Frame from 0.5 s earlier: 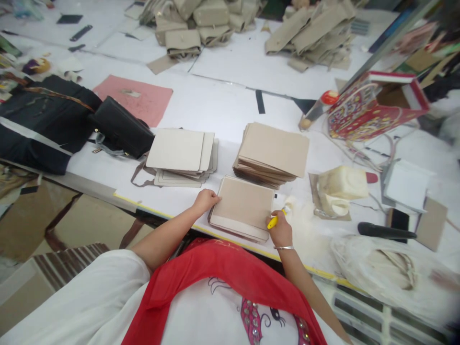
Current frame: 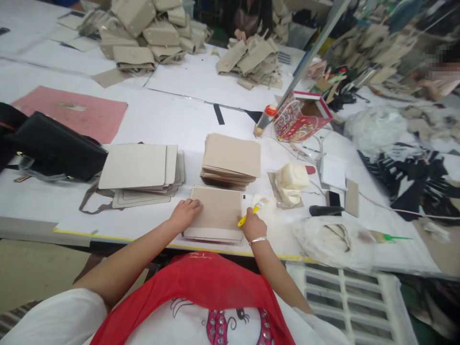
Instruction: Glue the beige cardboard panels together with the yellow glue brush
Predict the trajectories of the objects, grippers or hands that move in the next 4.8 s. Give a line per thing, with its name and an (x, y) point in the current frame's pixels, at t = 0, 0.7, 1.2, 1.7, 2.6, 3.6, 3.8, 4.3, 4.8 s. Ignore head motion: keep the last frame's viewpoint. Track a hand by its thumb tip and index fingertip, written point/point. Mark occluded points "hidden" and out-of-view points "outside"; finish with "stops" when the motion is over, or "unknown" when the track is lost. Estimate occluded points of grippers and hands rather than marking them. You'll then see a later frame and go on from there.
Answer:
yellow glue brush: (247, 217) (213, 190) (262, 200) (270, 226) (266, 226) (244, 195) stops
narrow pale strip: hidden hidden hidden hidden (248, 211) (216, 194) stops
left hand: (194, 212)/(202, 208) (217, 223)/(220, 212) (217, 224)/(221, 214) (218, 224)/(222, 215) (247, 214)/(243, 212) (198, 192)/(196, 198) stops
right hand: (242, 216)/(248, 213) (211, 185)/(209, 189) (260, 197)/(257, 199) (270, 227)/(270, 222) (260, 229)/(260, 223) (236, 196)/(241, 192) stops

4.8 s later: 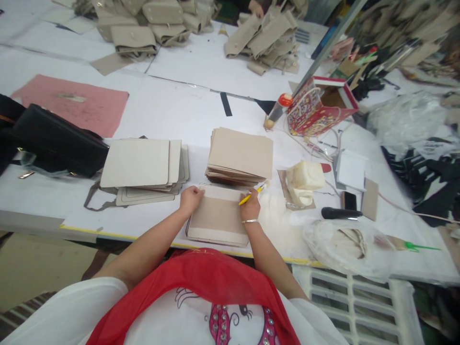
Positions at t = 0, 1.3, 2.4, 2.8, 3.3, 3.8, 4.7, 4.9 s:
yellow glue brush: (249, 196) (265, 219) (229, 227) (231, 227) (268, 233) (321, 205) (344, 196) (269, 149)
light grey panel: (136, 162) (134, 170) (209, 213) (210, 215) (216, 225) stops
light grey panel: hidden hidden (165, 194) (159, 194) (142, 166) stops
left hand: (203, 191)/(199, 196) (136, 195)/(142, 187) (146, 204)/(127, 198) (137, 198)/(140, 194) (151, 148)/(148, 131) (223, 246)/(233, 234) (244, 177)/(248, 169) (241, 176)/(243, 173)
right hand: (243, 195)/(249, 190) (257, 216)/(260, 211) (227, 229)/(224, 222) (229, 231)/(226, 223) (263, 230)/(266, 220) (320, 202)/(316, 204) (338, 182)/(327, 187) (263, 144)/(263, 147)

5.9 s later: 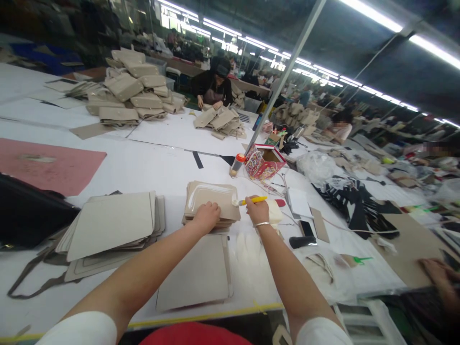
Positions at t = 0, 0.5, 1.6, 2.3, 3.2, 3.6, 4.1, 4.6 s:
yellow glue brush: (249, 201) (284, 245) (235, 272) (228, 268) (227, 266) (225, 264) (230, 259) hidden
beige cardboard panel: (212, 200) (214, 185) (196, 263) (194, 262) (195, 262) (196, 261) (194, 261) (200, 265)
left hand: (218, 218)/(217, 212) (206, 206)/(209, 203) (163, 275)/(162, 281) (164, 271)/(160, 280) (167, 272)/(161, 281) (166, 271)/(159, 279) (163, 272)/(159, 265) (190, 277)/(191, 263)
right hand: (247, 199)/(246, 202) (279, 238)/(276, 229) (225, 270)/(228, 267) (220, 268)/(224, 265) (223, 267)/(223, 264) (220, 266)/(222, 261) (220, 267)/(226, 260) unknown

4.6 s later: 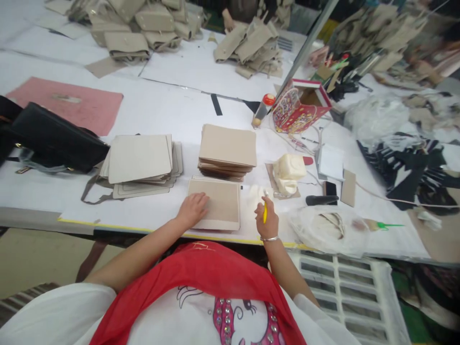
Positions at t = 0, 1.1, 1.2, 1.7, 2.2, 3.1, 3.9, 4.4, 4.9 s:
yellow glue brush: hidden (286, 216) (284, 215) (282, 210) (275, 205) (250, 200) (244, 187) stops
narrow pale strip: hidden hidden hidden hidden hidden (221, 194) (217, 185) stops
left hand: (206, 209)/(207, 199) (214, 216)/(217, 208) (214, 216)/(217, 208) unknown

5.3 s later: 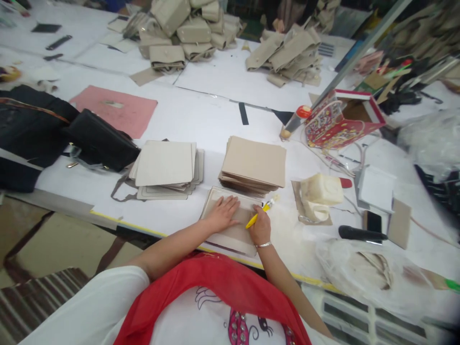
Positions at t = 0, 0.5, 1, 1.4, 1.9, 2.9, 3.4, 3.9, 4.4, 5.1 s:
yellow glue brush: (259, 215) (260, 217) (266, 228) (279, 236) (328, 205) (316, 148) (329, 231) (300, 217) (278, 239) (267, 234)
beige cardboard panel: (254, 161) (254, 161) (254, 161) (254, 161) (254, 161) (254, 161) (256, 162) (229, 162) (234, 217) (231, 216)
light grey panel: (164, 163) (164, 163) (157, 168) (217, 227) (230, 230) stops
left hand: (235, 218)/(235, 202) (177, 191)/(172, 176) (158, 194)/(164, 192) (216, 255)/(216, 255) (249, 235)/(255, 223) (262, 191)/(266, 178) (258, 181)/(259, 181) (231, 189)/(225, 175) (202, 216)/(206, 214) (204, 213)/(202, 219)
right hand: (254, 216)/(254, 207) (252, 220)/(253, 209) (256, 225)/(260, 217) (271, 230)/(275, 226) (330, 203)/(316, 191) (306, 147)/(303, 147) (318, 224)/(313, 214) (289, 212)/(290, 209) (267, 234)/(271, 231) (258, 230)/(260, 229)

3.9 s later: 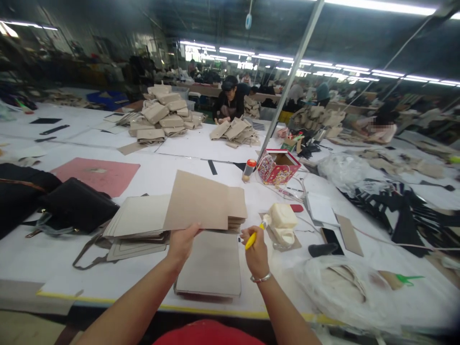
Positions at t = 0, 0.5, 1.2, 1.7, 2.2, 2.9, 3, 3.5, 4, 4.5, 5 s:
yellow glue brush: (255, 236) (249, 264) (243, 265) (239, 263) (239, 260) (238, 259) (237, 258) (239, 259) (246, 252) (245, 239) (217, 235)
beige cardboard panel: (198, 202) (210, 252) (209, 255) (207, 254) (208, 254) (207, 253) (207, 253) (210, 254) (209, 255) stops
left hand: (200, 221)/(196, 213) (180, 255)/(183, 255) (183, 257)/(181, 265) (184, 257)/(180, 265) (185, 257)/(180, 264) (184, 258)/(179, 263) (183, 259)/(179, 262) (185, 260)/(180, 264) (185, 260)/(178, 264) (193, 255)/(196, 252) (205, 267)/(207, 257)
right hand: (246, 232)/(248, 231) (240, 261)/(244, 259) (234, 262)/(238, 262) (235, 260)/(236, 259) (235, 261)/(237, 258) (233, 261)/(235, 257) (234, 262)/(235, 257) (236, 263)/(236, 257) (233, 261)/(244, 252) (247, 232)/(240, 235) (212, 231)/(211, 235)

